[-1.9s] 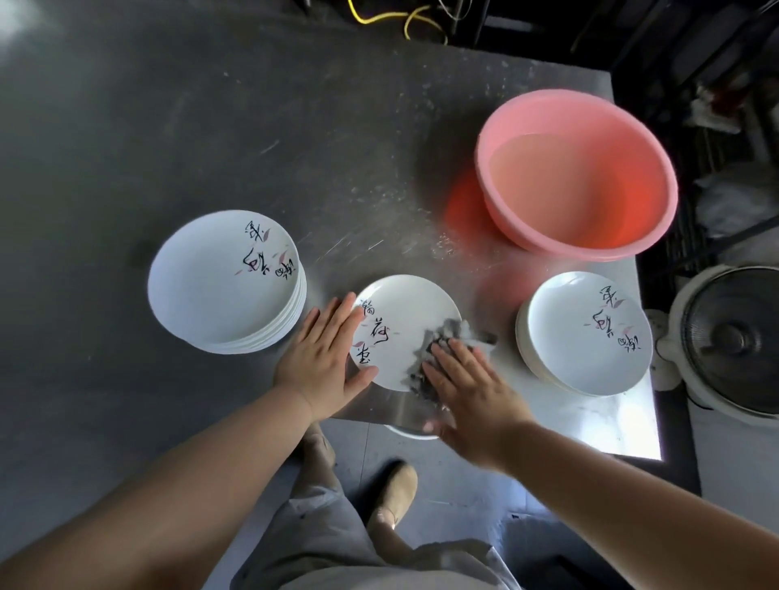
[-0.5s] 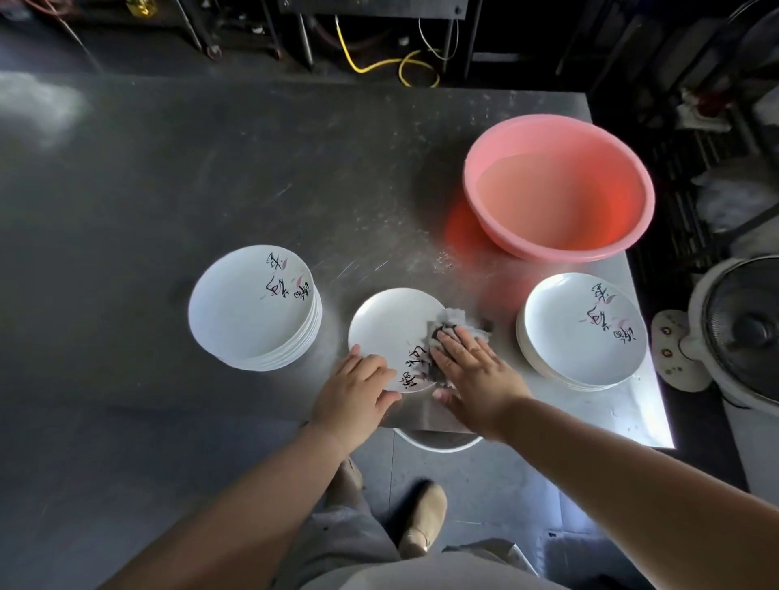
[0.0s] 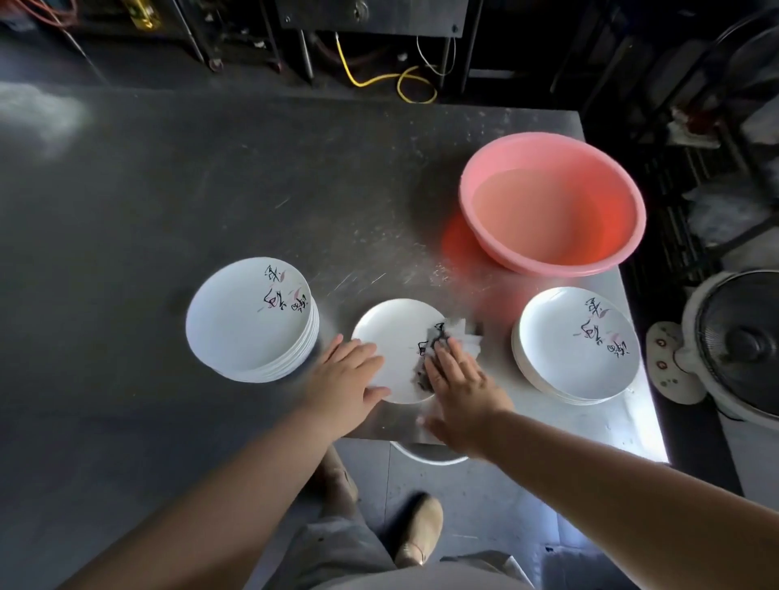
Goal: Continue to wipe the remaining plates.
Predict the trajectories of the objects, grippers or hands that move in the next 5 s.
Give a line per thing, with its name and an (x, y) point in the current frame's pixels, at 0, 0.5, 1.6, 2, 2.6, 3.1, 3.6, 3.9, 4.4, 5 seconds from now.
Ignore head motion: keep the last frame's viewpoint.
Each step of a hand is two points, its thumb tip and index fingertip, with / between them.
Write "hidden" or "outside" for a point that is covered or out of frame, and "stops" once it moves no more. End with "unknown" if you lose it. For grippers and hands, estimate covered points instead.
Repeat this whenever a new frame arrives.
gray cloth: (450, 347) (449, 371) (457, 339) (466, 362) (486, 321) (496, 113) outside outside outside (495, 85)
white plate with calligraphy: (403, 350) (410, 352) (413, 339) (415, 349) (422, 307) (436, 199) (491, 122) (535, 147) (557, 137) (425, 39)
left hand: (384, 390)/(376, 364) (401, 411)/(392, 382) (391, 392)/(390, 372) (390, 367)/(364, 342) (351, 254)/(370, 293) (396, 166)/(418, 148) (446, 84)/(475, 41) (483, 100)/(512, 54) (481, 73)/(514, 24) outside
right hand: (416, 412)/(430, 352) (406, 451)/(419, 385) (436, 380)/(436, 341) (469, 351)/(464, 360) (493, 306)/(479, 300) (454, 157)/(449, 120) (500, 150)/outside (559, 224)/(590, 36) (619, 183)/outside (448, 220)/(497, 56)

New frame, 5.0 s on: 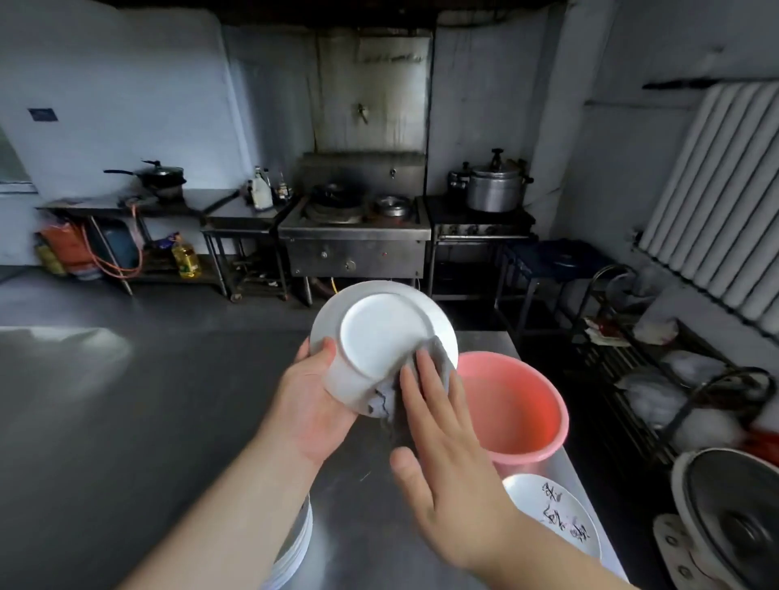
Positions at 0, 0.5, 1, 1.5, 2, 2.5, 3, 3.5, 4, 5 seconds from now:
gray cloth: (408, 380) (377, 296) (360, 291) (335, 298) (348, 318) (359, 324) (375, 310) (393, 303) (442, 352) (638, 522)
white plate with calligraphy: (383, 348) (345, 359) (312, 348) (276, 323) (296, 334) (328, 311) (337, 313) (345, 315) (423, 316) (560, 474)
left hand: (335, 338)/(352, 318) (312, 334)/(336, 307) (270, 330)/(299, 305) (246, 319)/(252, 299) (261, 318)/(291, 305) (300, 319)/(335, 310) (312, 325)/(336, 308) (317, 302)/(350, 300) (400, 320)/(441, 333) (510, 431)/(526, 444)
right hand: (393, 435)/(409, 365) (373, 321)/(370, 278) (330, 311)/(355, 275) (337, 306)/(358, 265) (326, 352)/(352, 301) (335, 348)/(370, 298) (357, 325)/(385, 287) (375, 319)/(401, 285) (378, 392)/(426, 343) (610, 441)/(600, 488)

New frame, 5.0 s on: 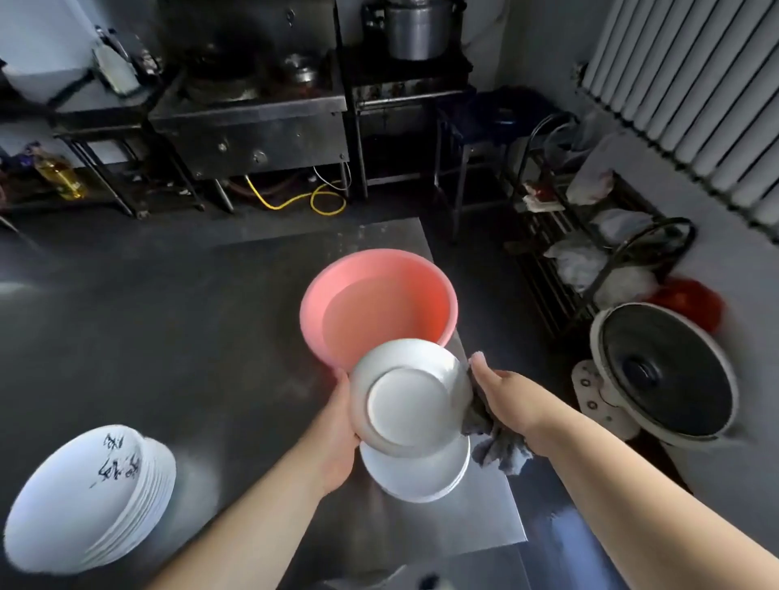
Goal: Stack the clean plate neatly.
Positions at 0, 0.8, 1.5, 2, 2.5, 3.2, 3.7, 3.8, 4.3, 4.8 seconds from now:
gray cloth: (492, 432) (468, 419) (372, 404) (172, 446) (156, 457) (305, 477) (291, 462) (267, 469) (274, 447) (254, 484)
white plate with calligraphy: (410, 397) (417, 440) (405, 438) stops
white plate with calligraphy: (73, 498) (73, 498) (73, 498) (69, 496) (70, 496) (234, 492) (258, 497) (259, 496) (267, 489) (267, 486)
left hand: (351, 359)/(382, 365) (379, 437)/(362, 414) (266, 431)/(258, 414) (22, 498)/(12, 489) (28, 497)/(6, 515) (183, 507)/(174, 504) (220, 531)/(212, 498) (225, 542)/(213, 492) (238, 538)/(228, 485) (240, 536)/(227, 483)
right hand: (471, 349)/(462, 398) (462, 428)/(462, 421) (369, 402)/(382, 419) (169, 452)/(167, 447) (148, 456)/(160, 461) (300, 467)/(303, 475) (283, 475)/(294, 446) (256, 493)/(281, 446) (232, 512)/(262, 448) (221, 578)/(245, 497)

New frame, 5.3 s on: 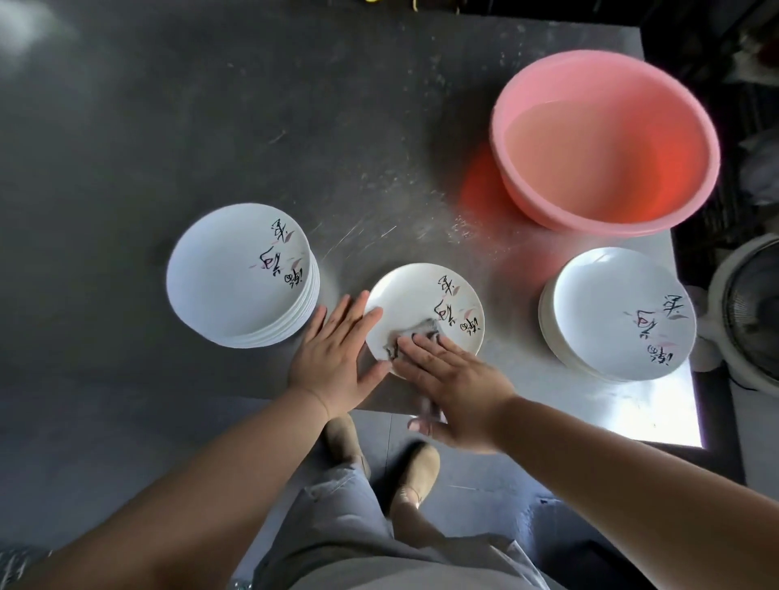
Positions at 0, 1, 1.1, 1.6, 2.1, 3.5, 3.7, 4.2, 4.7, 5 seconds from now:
gray cloth: (417, 339) (449, 334) (440, 346) (468, 302) (463, 296) (456, 315) (467, 303) (456, 334) (472, 301) (448, 343)
white plate with calligraphy: (424, 320) (423, 320) (423, 323) (422, 323) (416, 320) (415, 317) (419, 312) (419, 315) (424, 303) (428, 302)
left hand: (382, 357)/(373, 305) (381, 357)/(370, 305) (379, 359)/(371, 307) (384, 361)/(372, 311) (381, 366)/(367, 343) (411, 371)/(400, 324) (381, 369)/(391, 324) (418, 380)/(405, 348) (404, 361)/(412, 332) (427, 365)/(425, 331)
right hand: (410, 419)/(401, 357) (425, 405)/(433, 351) (431, 415)/(432, 362) (435, 360)/(454, 313) (431, 353)/(450, 304) (425, 379)/(437, 325) (426, 361)/(448, 310) (413, 398)/(428, 342) (433, 347)/(451, 304) (459, 373)/(445, 341)

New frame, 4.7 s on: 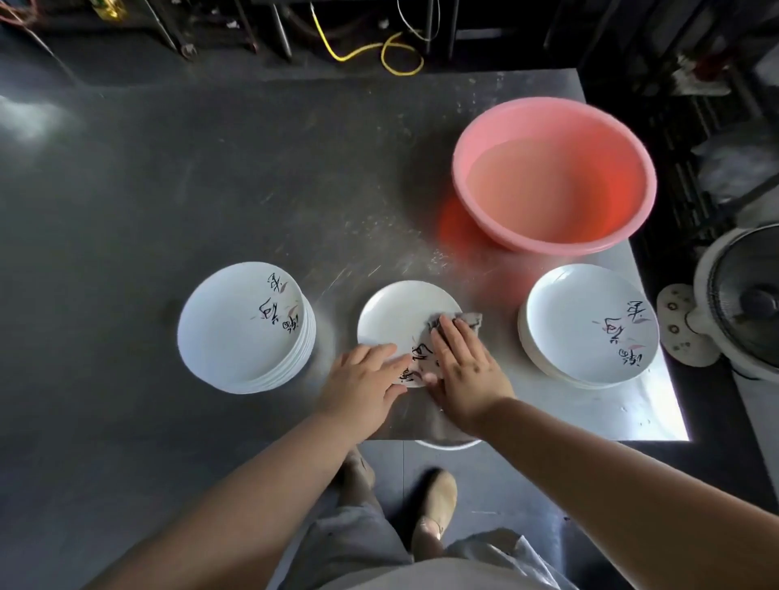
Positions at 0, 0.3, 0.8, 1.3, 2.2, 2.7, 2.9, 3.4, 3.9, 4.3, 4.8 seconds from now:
gray cloth: (456, 326) (438, 367) (472, 363) (524, 187) (474, 83) outside (495, 51) outside outside outside outside
white plate with calligraphy: (411, 333) (415, 332) (421, 328) (424, 199) (444, 52) (483, 76) outside outside (148, 8) outside outside
left hand: (401, 389)/(405, 360) (422, 390)/(417, 359) (369, 301)/(389, 349) (361, 180)/(383, 158) (351, 37)/outside (378, 51)/outside outside outside outside outside outside
right hand: (425, 372)/(438, 331) (452, 395)/(435, 366) (473, 323)/(472, 335) (567, 148)/(547, 135) (435, 271)/(449, 80) (499, 119)/outside (427, 255)/(475, 38) outside outside unknown

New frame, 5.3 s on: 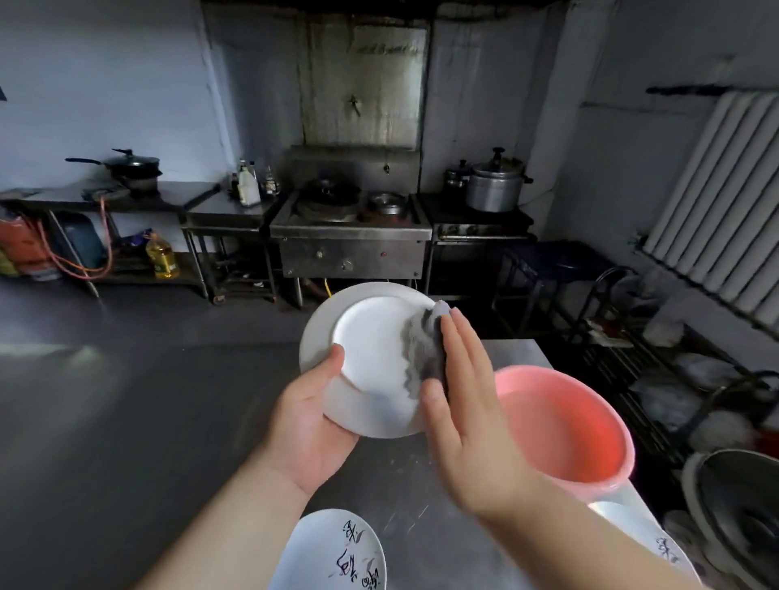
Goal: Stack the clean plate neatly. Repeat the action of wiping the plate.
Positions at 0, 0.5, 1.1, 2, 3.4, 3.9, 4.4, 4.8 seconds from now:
gray cloth: (426, 348) (446, 360) (509, 327) (609, 393) (719, 547) (672, 536) (645, 510) (447, 520)
white plate with calligraphy: (375, 359) (414, 331) (455, 334) (603, 371) (673, 551) (638, 560) stops
left hand: (344, 345)/(380, 338) (397, 344)/(441, 345) (412, 342)/(450, 328) (559, 375)/(614, 392) (613, 533)/(603, 515) (579, 547)/(556, 532) (562, 528)/(531, 503) (332, 558)/(318, 540)
right hand: (424, 382)/(446, 322) (434, 388)/(475, 338) (496, 349)/(540, 307) (581, 453)/(589, 386) (708, 543)/(693, 532) (676, 544)/(669, 533) (639, 508)/(639, 511) (436, 530)/(442, 521)

